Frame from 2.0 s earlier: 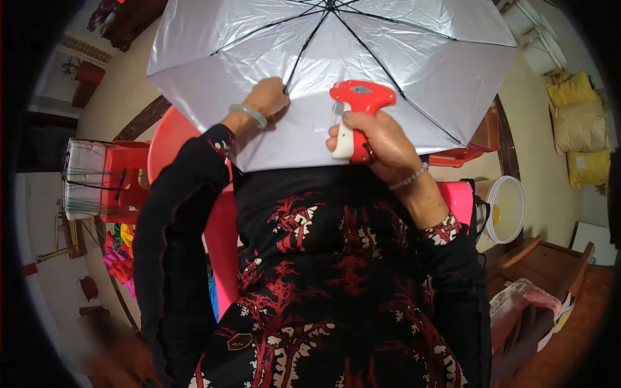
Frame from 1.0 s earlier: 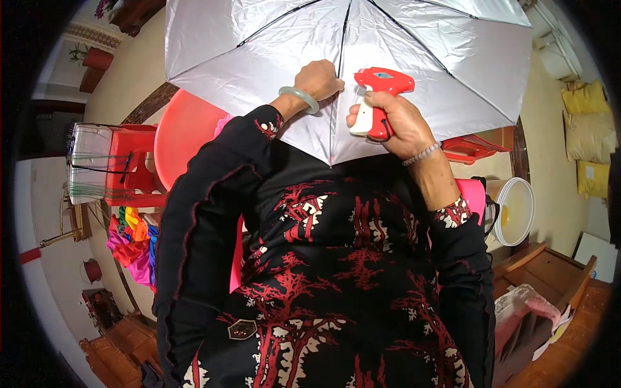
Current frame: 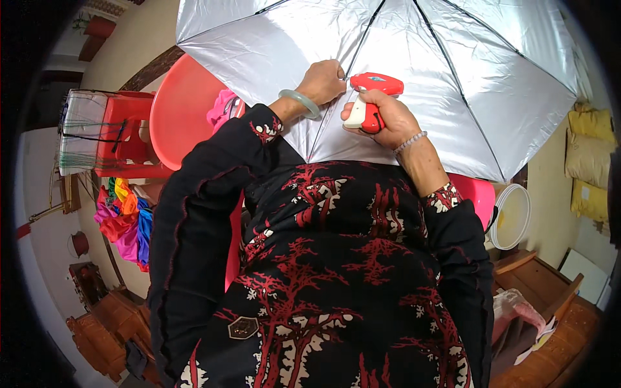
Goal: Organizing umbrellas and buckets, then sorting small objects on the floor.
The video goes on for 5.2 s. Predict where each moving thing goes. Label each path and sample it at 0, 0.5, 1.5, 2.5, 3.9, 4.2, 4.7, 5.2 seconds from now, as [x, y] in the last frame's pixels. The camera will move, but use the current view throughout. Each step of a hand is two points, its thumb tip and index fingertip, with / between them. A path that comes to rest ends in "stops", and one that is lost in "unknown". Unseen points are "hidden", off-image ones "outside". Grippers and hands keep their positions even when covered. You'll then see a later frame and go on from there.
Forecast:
open silver umbrella: [376, 58] [382, 53] [387, 17] [385, 5] [388, 4] [388, 1] [384, 6] [369, 17]
red and white tagging gun: [372, 98] [373, 94] [421, 59] [389, 22] [389, 22] [389, 19] [415, 10] [396, 20]
left hand: [343, 85]/[338, 79] [343, 84]/[339, 82] [357, 17]/[345, 15] [368, 14]/[365, 17] [367, 11]/[363, 15] [364, 8]/[362, 15] [363, 6]/[360, 9] outside
right hand: [363, 93]/[355, 94] [364, 88]/[354, 89] [418, 59]/[398, 56] [382, 17]/[374, 20] [383, 15]/[372, 18] [383, 13]/[375, 17] [406, 8]/[401, 9] [387, 16]/[382, 18]

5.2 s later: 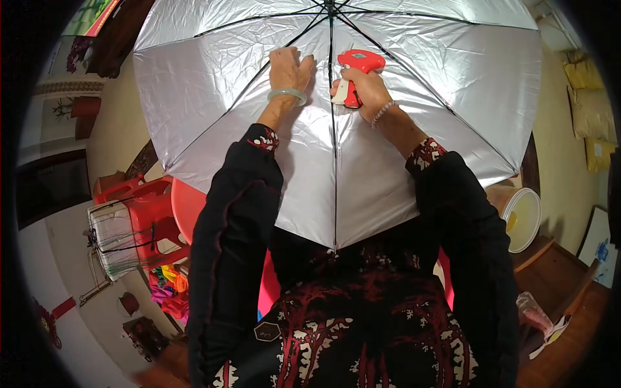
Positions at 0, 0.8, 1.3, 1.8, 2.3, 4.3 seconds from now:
open silver umbrella: [328, 73] [330, 60] [328, 60] [328, 52] [327, 55] [315, 60]
red and white tagging gun: [356, 73] [352, 80] [348, 76] [347, 74] [367, 65] [338, 70]
left hand: [309, 58]/[297, 53] [331, 74]/[324, 76] [324, 76]/[322, 78] [319, 78]/[315, 80] [326, 63]/[322, 67] [301, 71]/[300, 66]
right hand: [344, 74]/[341, 73] [341, 79]/[335, 80] [339, 77]/[334, 79] [335, 74]/[330, 75] [355, 59]/[349, 58] [328, 71]/[323, 72]

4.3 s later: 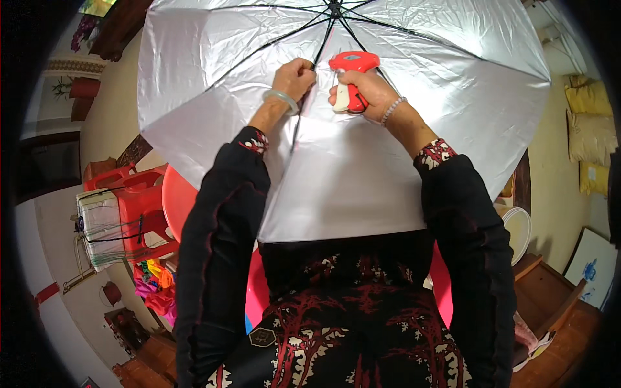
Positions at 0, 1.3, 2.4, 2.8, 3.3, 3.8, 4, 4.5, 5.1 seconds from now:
open silver umbrella: [328, 63] [327, 58] [327, 56] [332, 77] [332, 55] [325, 56] [326, 55] [326, 52] [331, 67]
red and white tagging gun: [351, 77] [344, 85] [343, 83] [371, 72] [375, 72] [344, 80] [341, 82] [339, 79] [364, 75]
left hand: [312, 73]/[312, 68] [320, 76]/[316, 75] [319, 80]/[316, 76] [294, 59]/[293, 53] [346, 75]/[340, 71] [319, 74]/[313, 72] [319, 75]/[313, 73] [317, 78]/[314, 76] [286, 54]/[281, 48]
right hand: [341, 76]/[335, 76] [334, 82]/[327, 84] [333, 81]/[327, 82] [358, 72]/[354, 70] [368, 66]/[360, 64] [332, 80]/[328, 81] [329, 82]/[325, 83] [327, 77]/[322, 79] [353, 72]/[347, 72]

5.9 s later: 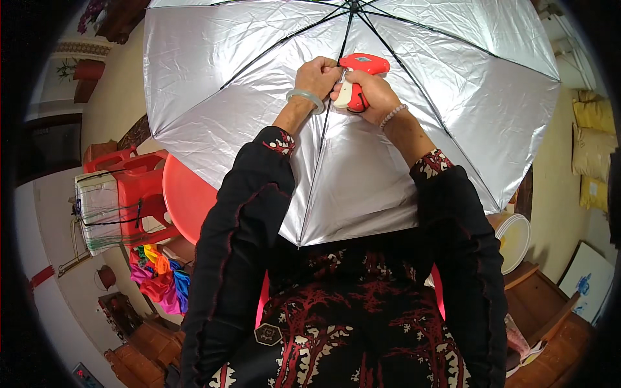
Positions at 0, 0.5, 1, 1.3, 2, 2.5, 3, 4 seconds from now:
open silver umbrella: [347, 48] [349, 47] [348, 63] [348, 53] [347, 52] [346, 58] [350, 53] [350, 51]
red and white tagging gun: [359, 77] [362, 74] [374, 73] [369, 77] [363, 78] [369, 70] [371, 77] [370, 77]
left hand: [338, 72]/[335, 71] [339, 72]/[336, 70] [317, 52]/[310, 46] [345, 72]/[339, 71] [342, 73]/[341, 72] [329, 64]/[324, 60] [349, 73]/[344, 73] [347, 75]/[343, 72]
right hand: [349, 75]/[341, 75] [351, 74]/[344, 75] [363, 68]/[359, 66] [358, 74]/[351, 75] [351, 74]/[344, 79] [358, 68]/[352, 68] [361, 75]/[352, 76] [359, 74]/[351, 78]

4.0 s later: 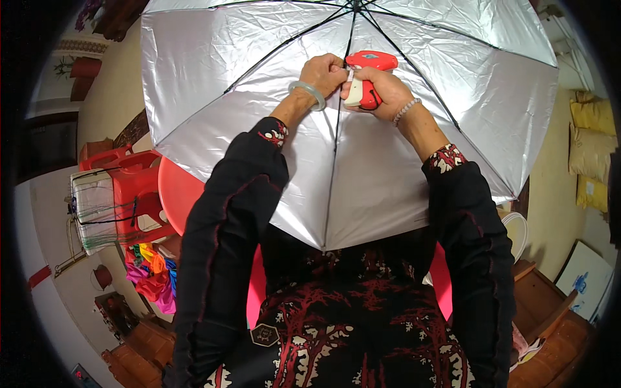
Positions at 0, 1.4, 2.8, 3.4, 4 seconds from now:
open silver umbrella: [347, 48] [346, 48] [343, 50] [343, 47] [344, 69]
left hand: [344, 72]/[340, 70] [346, 70]/[339, 66] [339, 69]/[335, 65] [339, 70]/[336, 66] [300, 42]/[293, 35]
right hand: [357, 72]/[349, 75] [362, 70]/[355, 72] [358, 71]/[349, 71] [354, 67]/[346, 69] [369, 71]/[364, 68]

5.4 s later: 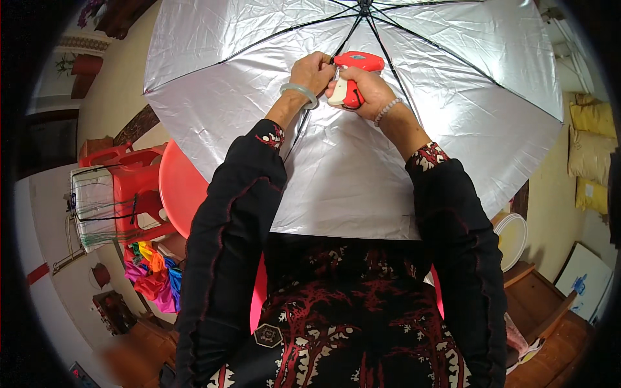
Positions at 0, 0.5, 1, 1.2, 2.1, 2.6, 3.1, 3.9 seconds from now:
open silver umbrella: [356, 47] [349, 57] [353, 45] [353, 47] [363, 41] [357, 47] [357, 49] [354, 53]
red and white tagging gun: [354, 75] [390, 62] [369, 72] [366, 74] [361, 70] [375, 77] [366, 79] [381, 68]
left hand: [331, 67]/[328, 64] [323, 39]/[317, 37] [344, 65]/[339, 63] [342, 66]/[338, 64] [330, 63]/[331, 59] [340, 66]/[334, 66] [342, 70]/[338, 69] [332, 61]/[328, 56]
right hand: [343, 71]/[337, 71] [381, 58]/[374, 59] [358, 69]/[350, 69] [355, 71]/[347, 71] [349, 72]/[343, 71] [366, 75]/[361, 73] [355, 76]/[350, 75] [368, 66]/[363, 64]

